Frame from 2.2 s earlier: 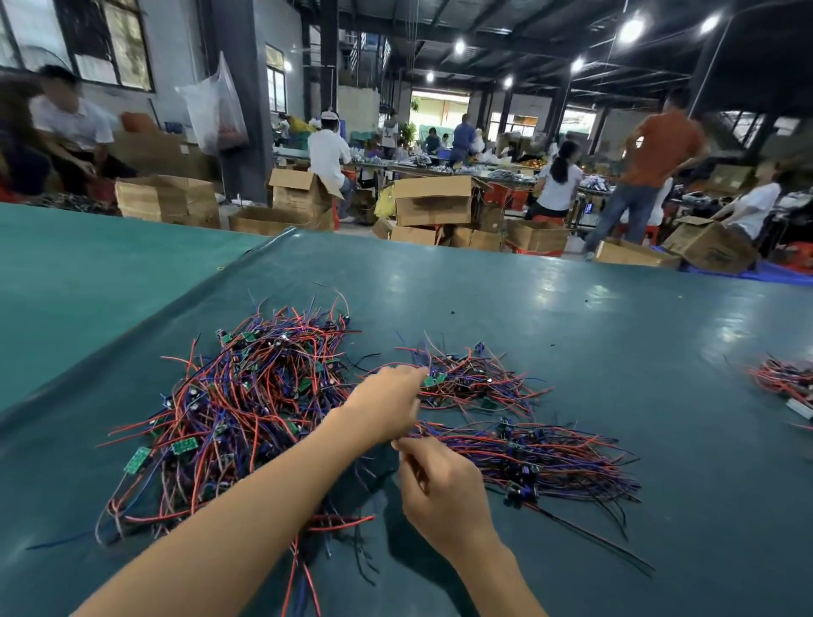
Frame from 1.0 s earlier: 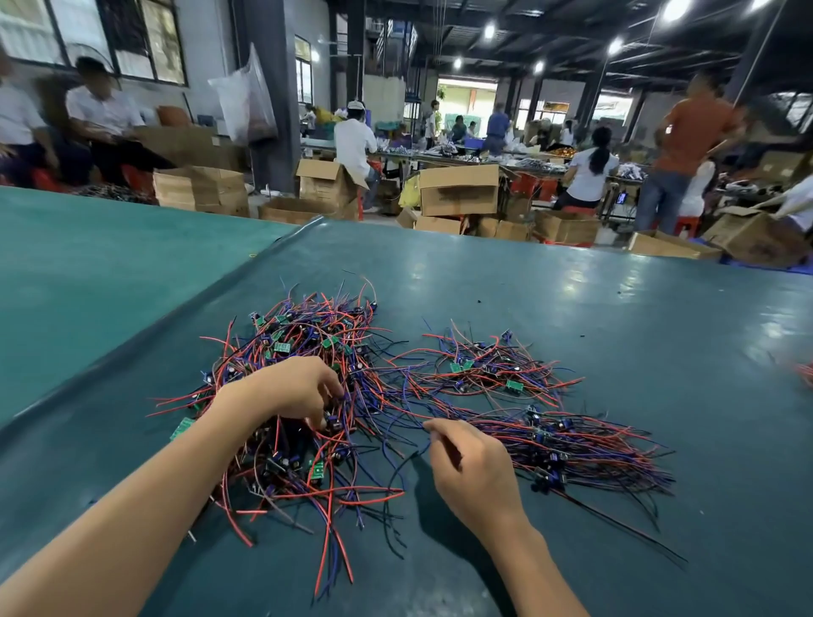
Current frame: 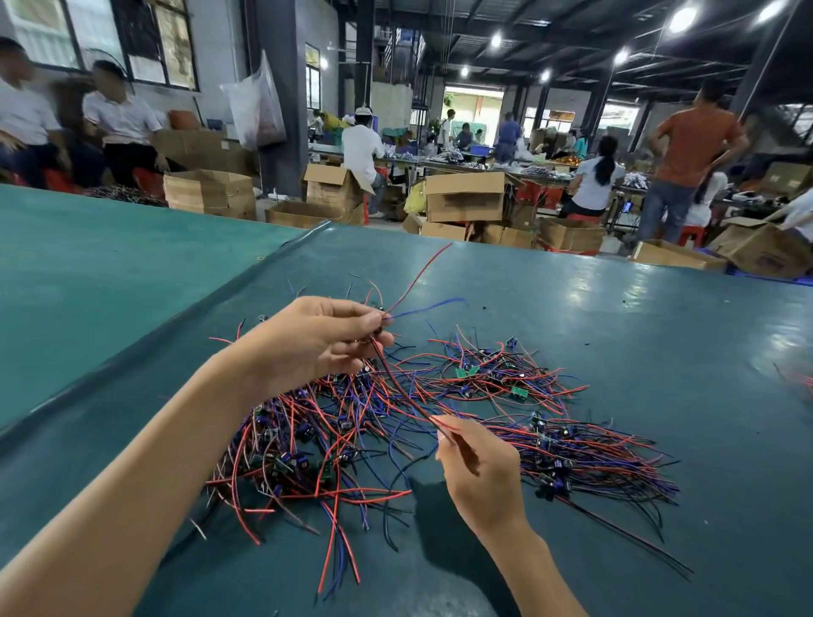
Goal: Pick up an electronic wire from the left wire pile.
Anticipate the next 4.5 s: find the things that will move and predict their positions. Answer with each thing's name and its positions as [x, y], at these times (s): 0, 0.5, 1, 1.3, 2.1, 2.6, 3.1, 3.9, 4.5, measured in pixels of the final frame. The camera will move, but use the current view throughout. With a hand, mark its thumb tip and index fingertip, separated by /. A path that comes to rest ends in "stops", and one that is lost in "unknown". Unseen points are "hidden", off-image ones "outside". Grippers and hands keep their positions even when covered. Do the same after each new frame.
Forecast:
green circuit board with red, blue and black wires: [379, 327] [420, 384] [444, 428] [444, 436] [441, 443] [435, 437] [430, 428] [407, 391] [448, 371]
left hand: [380, 323]/[391, 327] [421, 381]/[439, 373] [450, 422]/[457, 442] [453, 431]/[462, 451] [452, 435]/[462, 460] [446, 424]/[458, 450] [444, 419]/[452, 441] [413, 393]/[424, 391] [427, 396]/[426, 367]
right hand: [444, 434]/[432, 420] [430, 402]/[435, 390] [440, 402]/[440, 419] [442, 419]/[445, 426] [459, 375]/[449, 392] [461, 354]/[453, 363] [460, 331]/[452, 342] [444, 418]/[439, 406] [471, 372]/[462, 371]

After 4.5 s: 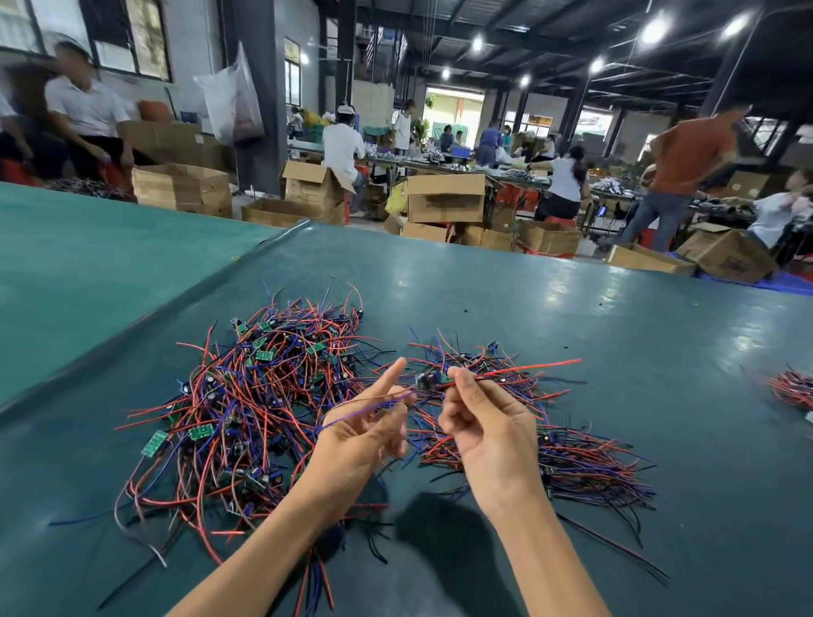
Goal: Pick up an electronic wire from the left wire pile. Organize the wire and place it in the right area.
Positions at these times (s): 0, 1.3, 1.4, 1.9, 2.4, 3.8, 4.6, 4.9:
green circuit board with red, blue and black wires: [429, 380] [430, 441] [428, 442] [411, 448] [406, 447] [481, 429] [514, 438] [514, 438]
left hand: [408, 407]/[407, 375] [434, 424]/[445, 429] [432, 422]/[446, 432] [419, 428]/[427, 430] [416, 430]/[420, 444] [446, 445]/[459, 441] [442, 388]/[436, 355] [343, 358]/[333, 352]
right hand: [454, 382]/[444, 380] [424, 415]/[428, 434] [428, 419]/[430, 435] [419, 416]/[423, 433] [430, 394]/[433, 414] [573, 357]/[556, 355] [644, 421]/[672, 420] [429, 432]/[431, 392]

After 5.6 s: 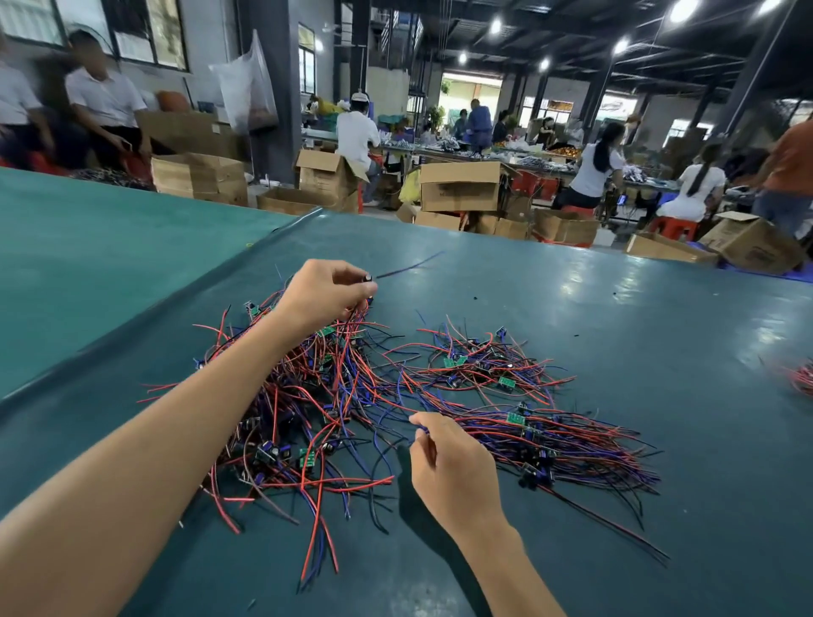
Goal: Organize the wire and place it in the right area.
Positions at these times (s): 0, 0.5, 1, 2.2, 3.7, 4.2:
green circuit board with red, blue and black wires: [367, 280] [411, 322] [440, 426] [429, 432] [415, 396] [418, 355]
left hand: [372, 288]/[368, 287] [409, 329]/[422, 331] [444, 430]/[460, 434] [434, 424]/[448, 451] [414, 386]/[448, 398] [418, 346]/[447, 360]
right hand: [421, 436]/[414, 419] [445, 416]/[449, 393] [445, 405]/[434, 415] [433, 376]/[431, 392] [467, 304]/[466, 315] [417, 380]/[400, 393]

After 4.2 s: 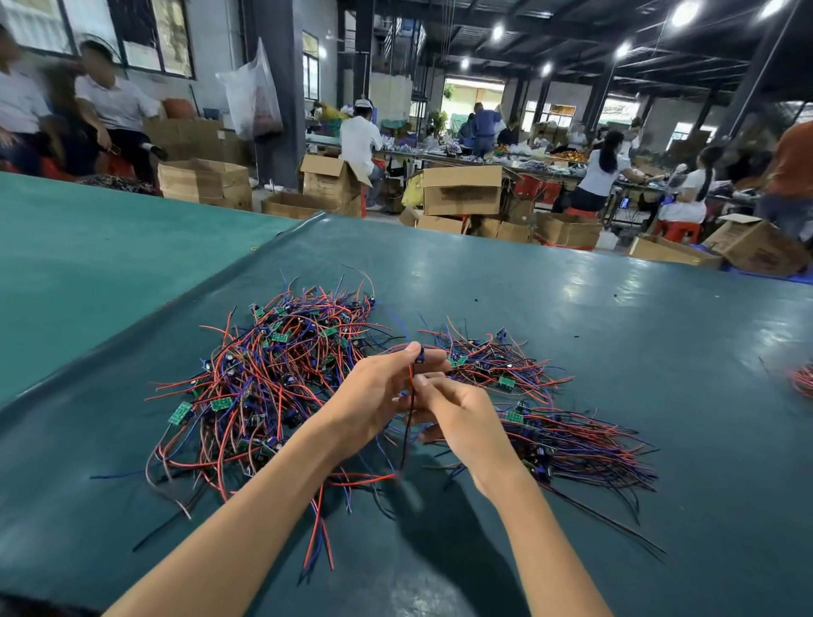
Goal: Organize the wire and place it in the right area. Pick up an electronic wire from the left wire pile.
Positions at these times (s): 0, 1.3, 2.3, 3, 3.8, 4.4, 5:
green circuit board with red, blue and black wires: [418, 355] [396, 350] [524, 409] stops
left hand: [418, 345]/[446, 359] [392, 324]/[405, 327] [449, 420]/[439, 433] [373, 335]/[376, 331] [333, 397]/[333, 370] [323, 399]/[332, 385] [336, 371]/[345, 344]
right hand: [417, 378]/[401, 392] [431, 449]/[424, 484] [640, 425]/[647, 434] [621, 398]/[647, 383] [523, 441]/[516, 427] stops

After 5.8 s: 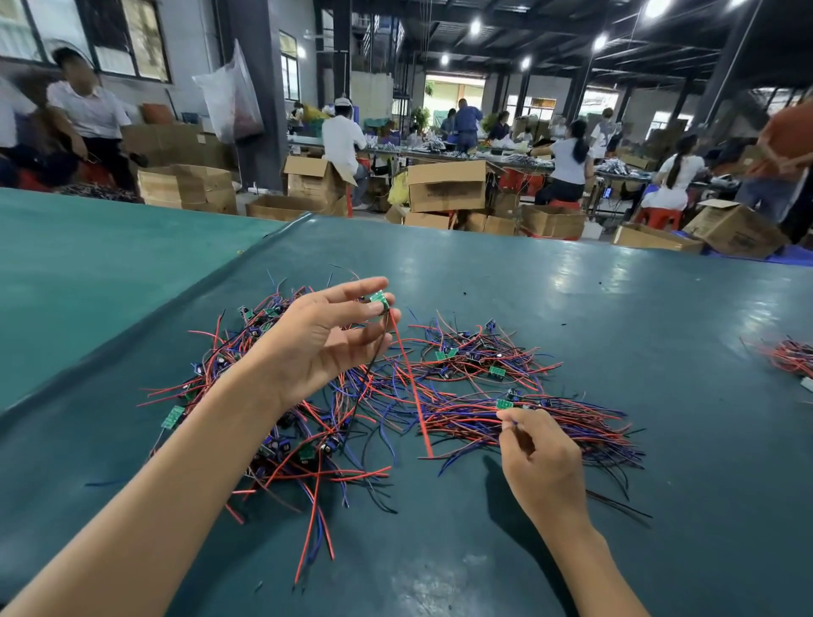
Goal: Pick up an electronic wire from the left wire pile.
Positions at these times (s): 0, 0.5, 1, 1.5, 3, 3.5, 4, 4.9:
green circuit board with red and black wires: [379, 302] [444, 367] [510, 305] hidden [481, 323] stops
small circuit board with red, blue and black wires: hidden hidden hidden hidden [332, 341] [359, 338] [385, 377] [456, 328]
left hand: [380, 312]/[388, 287] [445, 373]/[444, 363] [316, 381]/[314, 373] [356, 411]/[349, 406] [324, 340]/[328, 330] [354, 338]/[366, 325] [381, 372]/[383, 375] [312, 337]/[313, 332]
right hand: [510, 428]/[502, 416] [442, 407]/[424, 408] [519, 322]/[518, 321] [445, 345]/[438, 306] [353, 449]/[344, 438] [378, 410]/[371, 397] [391, 387]/[389, 374] [456, 325]/[456, 329]

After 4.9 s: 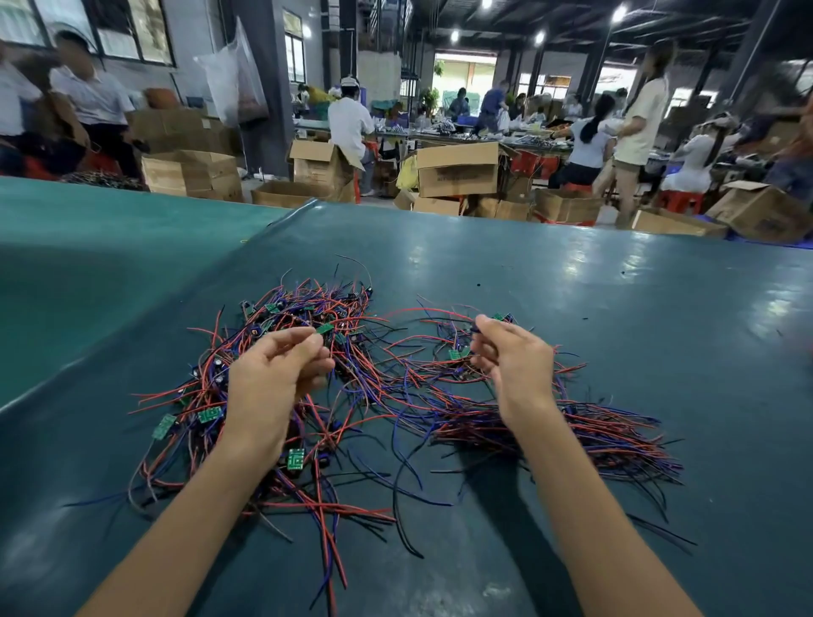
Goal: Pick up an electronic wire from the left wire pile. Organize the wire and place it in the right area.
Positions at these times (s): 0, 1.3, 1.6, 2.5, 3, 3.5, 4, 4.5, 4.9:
green circuit board with red, blue and black wires: hidden [345, 475] [339, 477] [346, 489] [343, 466] [383, 409] [407, 353] [413, 399] [481, 334]
left hand: [316, 339]/[316, 334] [344, 452]/[370, 433] [346, 448]/[349, 440] [356, 455]/[343, 481] [360, 478]/[345, 434] [393, 392]/[387, 416] [403, 350]/[426, 344] [410, 414]/[420, 388] [377, 369]/[375, 372]
right hand: [475, 324]/[474, 328] [361, 463]/[362, 456] [371, 451]/[372, 443] [367, 477]/[376, 474] [375, 446]/[379, 441] [406, 439]/[400, 401] [430, 426]/[414, 403] [426, 392]/[417, 379] [483, 334]/[481, 339]

